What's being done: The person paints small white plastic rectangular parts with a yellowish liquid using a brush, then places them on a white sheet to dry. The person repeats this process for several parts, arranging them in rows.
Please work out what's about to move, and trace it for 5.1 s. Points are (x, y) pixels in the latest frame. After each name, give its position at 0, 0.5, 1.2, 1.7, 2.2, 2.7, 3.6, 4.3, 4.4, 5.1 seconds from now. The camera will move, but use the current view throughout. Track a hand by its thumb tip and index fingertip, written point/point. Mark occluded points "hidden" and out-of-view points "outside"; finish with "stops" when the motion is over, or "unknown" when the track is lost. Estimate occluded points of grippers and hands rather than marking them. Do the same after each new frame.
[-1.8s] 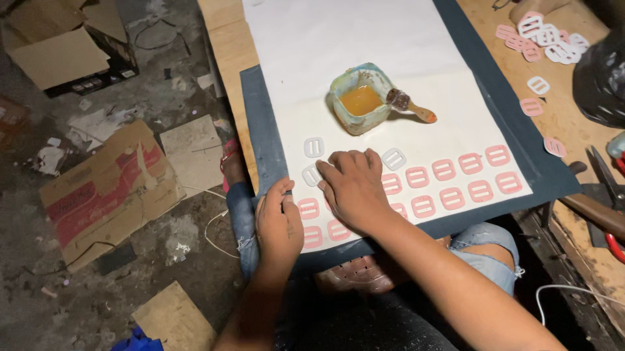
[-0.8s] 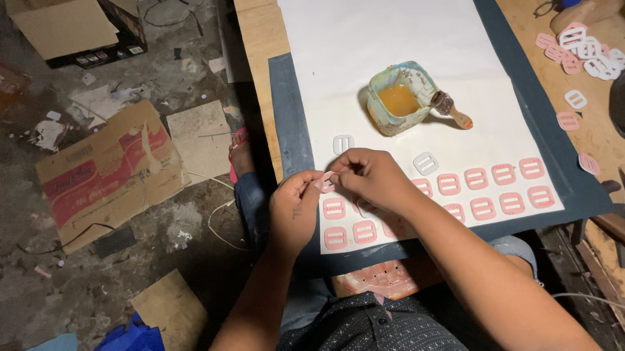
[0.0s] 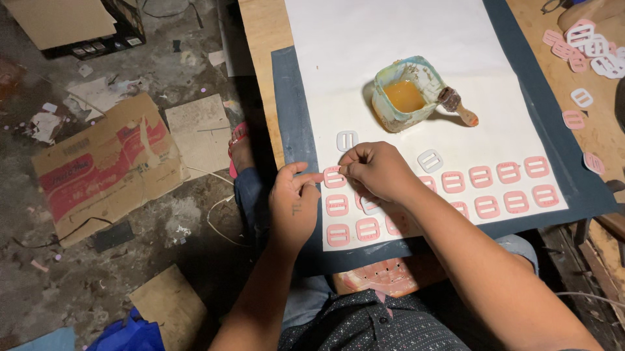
pink and white slotted buckle piece: (371, 205) (371, 205) (371, 205) (371, 205) (371, 205) (371, 205) hidden (367, 192) (361, 186) (351, 176)
left hand: (310, 183)/(304, 165) (309, 185)/(304, 166) (327, 188)/(322, 166) (328, 187)/(324, 169) (312, 185)/(315, 168) (312, 183)/(313, 168) (329, 184)/(327, 168) (353, 194)/(355, 186) (351, 191)/(352, 181) (339, 181)/(344, 170)
right hand: (344, 168)/(345, 174) (344, 170)/(344, 174) (339, 168)/(343, 172) (338, 169)/(341, 171) (337, 171)/(341, 169) (341, 170)/(349, 166) (350, 169)/(355, 165) (380, 204)/(381, 195) (381, 199)/(377, 188) (365, 171)/(363, 165)

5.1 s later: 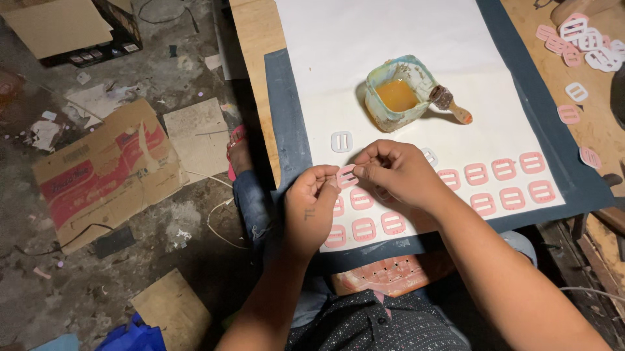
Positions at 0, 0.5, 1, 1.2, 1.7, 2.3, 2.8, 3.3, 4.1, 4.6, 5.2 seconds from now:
pink and white slotted buckle piece: (384, 193) (384, 193) (384, 193) (384, 193) (384, 193) (383, 188) (389, 209) stops
left hand: (335, 182)/(340, 171) (325, 182)/(324, 165) (325, 186)/(323, 168) unknown
right hand: (360, 171)/(358, 165) (366, 162)/(370, 155) (365, 162)/(372, 154) (365, 162)/(371, 154) (363, 163)/(372, 153) (386, 191)/(388, 174) (391, 202)/(391, 195) (364, 172)/(363, 160) (365, 161)/(371, 148) stops

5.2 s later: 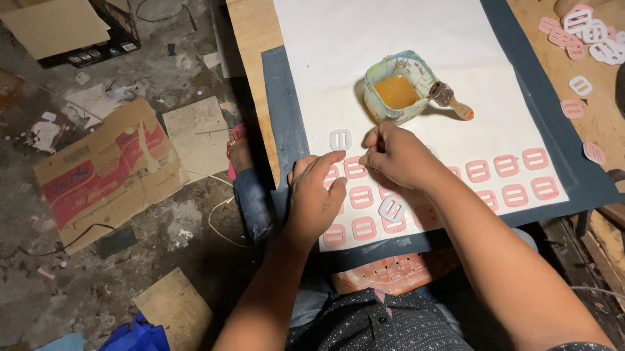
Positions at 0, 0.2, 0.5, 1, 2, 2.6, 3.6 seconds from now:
pink and white slotted buckle piece: (392, 209) (392, 209) (392, 209) (388, 218) (385, 188) (382, 163) (381, 162)
left hand: (341, 182)/(341, 155) (347, 180)/(346, 157) (346, 181)/(351, 164) (344, 186)/(353, 168) (374, 190)/(376, 179) (355, 183)/(355, 163) (355, 182)/(356, 162)
right hand: (364, 159)/(372, 148) (364, 160)/(373, 148) (362, 162)/(376, 147) (391, 216)/(394, 197) (398, 187)/(395, 181) (391, 155)/(400, 154) (390, 155)/(400, 150)

